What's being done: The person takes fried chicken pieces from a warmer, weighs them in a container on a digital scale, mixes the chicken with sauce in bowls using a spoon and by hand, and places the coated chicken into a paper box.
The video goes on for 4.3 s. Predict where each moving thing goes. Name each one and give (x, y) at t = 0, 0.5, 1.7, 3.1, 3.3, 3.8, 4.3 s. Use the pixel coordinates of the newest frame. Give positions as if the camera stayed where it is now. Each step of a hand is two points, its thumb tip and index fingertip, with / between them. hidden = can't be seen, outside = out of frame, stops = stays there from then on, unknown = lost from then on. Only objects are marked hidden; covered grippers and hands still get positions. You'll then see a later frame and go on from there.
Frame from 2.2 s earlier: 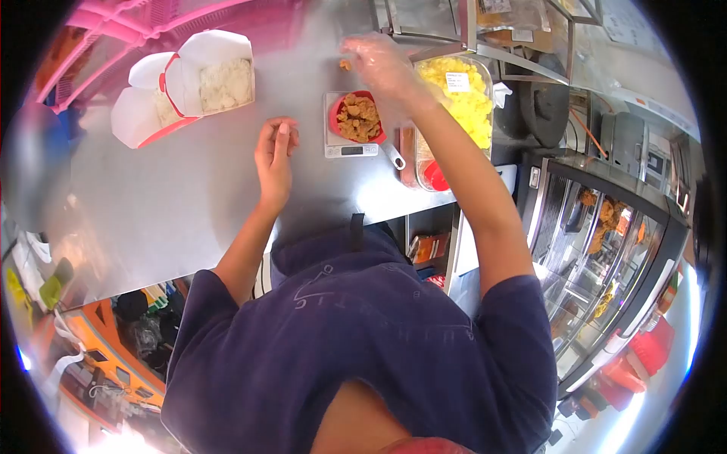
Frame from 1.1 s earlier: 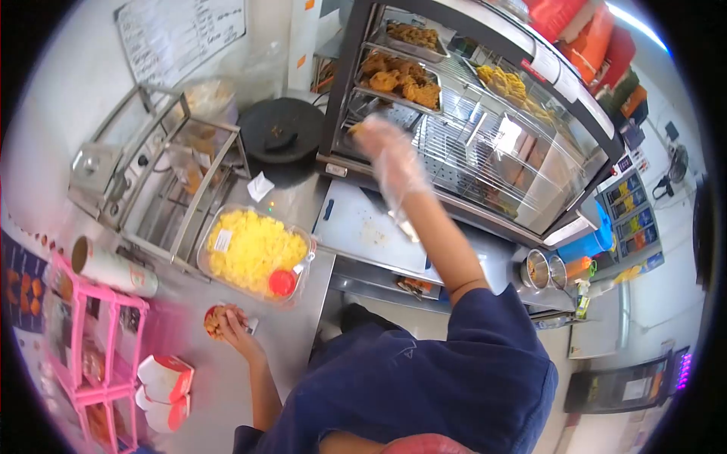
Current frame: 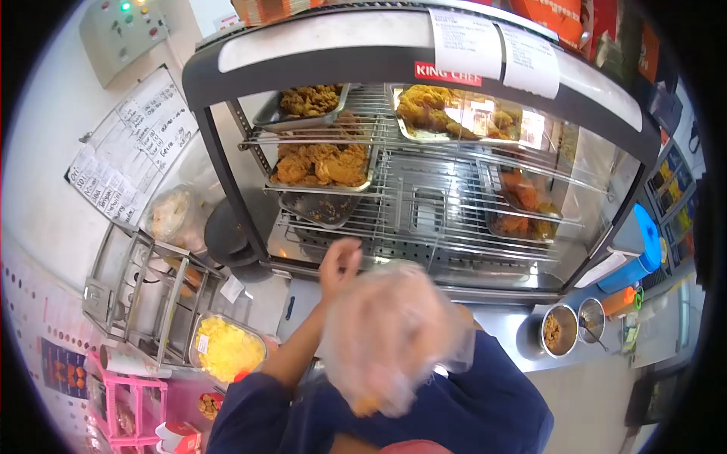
red measuring scoop with white handle: (211, 405) (211, 405) (211, 405) (217, 409) (215, 413) outside (620, 349)
portion of fried chicken pieces: (210, 404) (210, 404) (210, 404) (218, 406) (216, 410) (353, 451) (615, 339)
sliding glass warmer door: (540, 187) (502, 199) (353, 250) (358, 200) stops
left hand: (360, 254)/(355, 247) (400, 223)/(381, 215) (267, 274)/(225, 255) (239, 446)/(223, 439) outside/(236, 452) (386, 453)/(379, 441) (555, 403)/(556, 400)
right hand: (387, 405)/(360, 382) (496, 411)/(480, 388) (452, 402)/(430, 398) (231, 425)/(237, 424) (230, 433)/(231, 430) outside (618, 370)/(614, 368)

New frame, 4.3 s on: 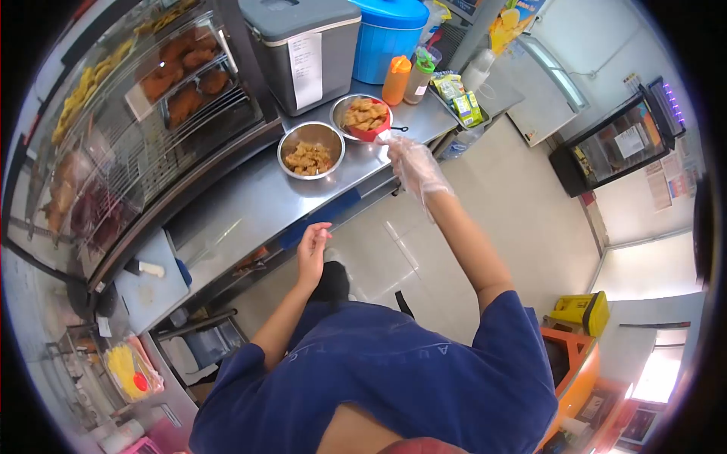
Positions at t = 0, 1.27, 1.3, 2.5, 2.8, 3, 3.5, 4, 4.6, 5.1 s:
red measuring scoop with white handle: (367, 118) (368, 96) (371, 93) (157, 421) stops
black long-handled spoon: (396, 128) (396, 128) (396, 128) (396, 128) (396, 128) (396, 128) (396, 128) (396, 128) (369, 123) (381, 129)
left hand: (324, 231)/(329, 226) (339, 233)/(341, 232) (335, 237)/(338, 236) (186, 411)/(187, 404) (173, 395)/(176, 386) (145, 338)/(152, 331) (250, 195)/(253, 191) (301, 183)/(306, 195) (350, 160)/(355, 169) (397, 144)/(402, 149)
right hand: (389, 142)/(382, 143) (399, 115)/(390, 104) (399, 113)/(390, 103) (162, 426)/(167, 423) (124, 394)/(138, 401) (102, 286)/(101, 276) (291, 127)/(250, 152) (380, 123)/(389, 113) (387, 121)/(390, 125) (412, 136)/(412, 134)

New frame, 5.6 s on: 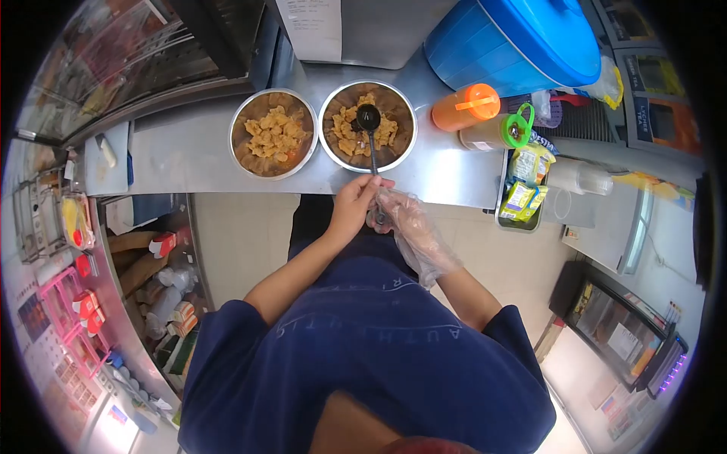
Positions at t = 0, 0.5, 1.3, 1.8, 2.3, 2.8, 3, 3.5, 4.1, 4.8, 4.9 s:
black long-handled spoon: (371, 142) (351, 145) (331, 156) (332, 144) (334, 149) (331, 150) (323, 146) (331, 156) (324, 155) (329, 134) (339, 133)
portion of fried chicken pieces: (363, 127) (363, 127) (363, 127) (363, 127) (359, 123) (357, 126) (357, 126) (354, 125) (358, 127) (348, 134) (340, 128)
left hand: (378, 180)/(388, 185) (332, 178)/(332, 192) (298, 151)/(274, 166) (294, 155)/(284, 172) (306, 172)/(297, 189) (307, 178)/(304, 195) (299, 175)/(293, 191) (311, 171)/(301, 177) (302, 187)/(300, 204) (306, 178)/(317, 188) (314, 176)/(325, 186)
right hand: (387, 193)/(374, 202) (376, 154)/(363, 131) (415, 146)/(374, 150) (407, 132)/(370, 113) (378, 117)/(385, 119) (371, 116)/(376, 118) (372, 119)/(377, 121) (373, 140)/(353, 129) (376, 131)/(379, 118) (353, 135)/(358, 120) (345, 151)/(342, 127)

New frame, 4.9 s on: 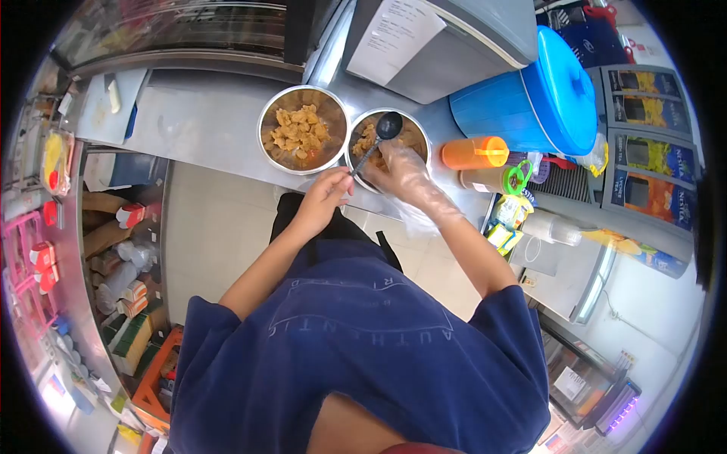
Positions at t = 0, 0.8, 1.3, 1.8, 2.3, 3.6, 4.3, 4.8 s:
portion of fried chicken pieces: (369, 143) (373, 146) (368, 154) (375, 157) (377, 155) (368, 154) (371, 160) (375, 159)
left hand: (346, 179)/(350, 191) (361, 179)/(370, 184) (359, 179)/(367, 195) (355, 180)/(363, 197) (358, 181)/(365, 197) (355, 179)/(362, 198) stops
right hand: (377, 165)/(378, 142) (389, 161)/(393, 148) (381, 164)/(374, 144) (393, 168)/(390, 141) (383, 161)/(388, 148) (385, 157)/(380, 140) (388, 169)/(377, 152) (396, 170)/(385, 141)

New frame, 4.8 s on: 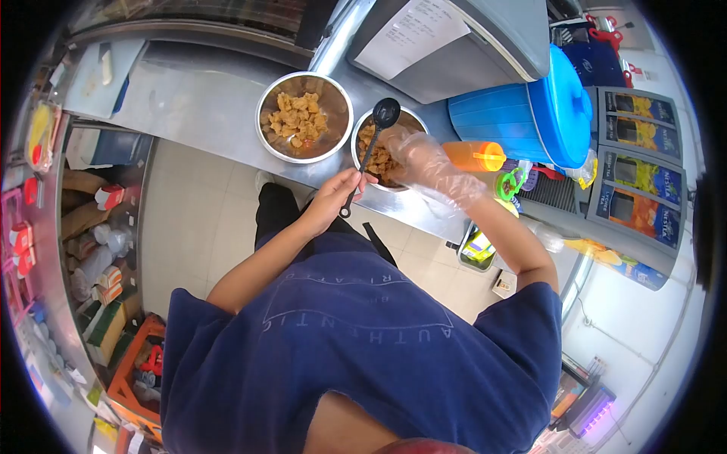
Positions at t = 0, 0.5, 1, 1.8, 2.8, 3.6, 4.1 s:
black long-handled spoon: (373, 142) (378, 148) (376, 147) (376, 152) (381, 152) (354, 151) (338, 160)
portion of fried chicken pieces: (377, 153) (376, 150) (364, 143) (366, 161) (365, 151) (368, 156) (377, 167)
left hand: (355, 172)/(359, 192) (361, 177)/(364, 197) (360, 177)/(365, 197) (359, 180)/(363, 200) (363, 182)/(366, 201) (341, 190)/(343, 204) (347, 182)/(346, 193)
right hand: (396, 166)/(387, 136) (389, 153)/(387, 139) (366, 153)/(375, 146) (379, 165)/(366, 146) (383, 156)/(376, 141) (385, 165)/(380, 147) (392, 176)/(375, 142)

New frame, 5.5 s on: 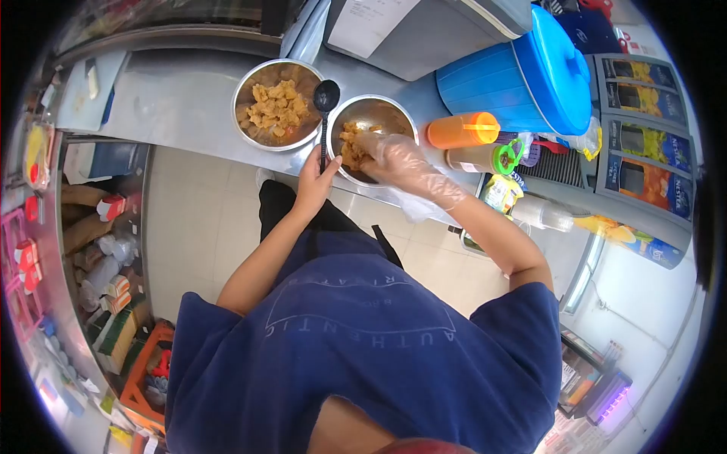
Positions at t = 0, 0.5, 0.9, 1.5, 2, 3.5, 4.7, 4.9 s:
black long-handled spoon: (325, 126) (324, 126) (323, 122) (324, 126) (324, 127) (335, 113) (325, 117) (324, 113)
right hand: (371, 168)/(368, 144) (365, 141)/(373, 123) (382, 155)/(358, 129) (374, 141)/(378, 129) (360, 142)/(363, 125) (362, 150)/(375, 126) (366, 152)/(363, 129) (371, 149)/(376, 122)

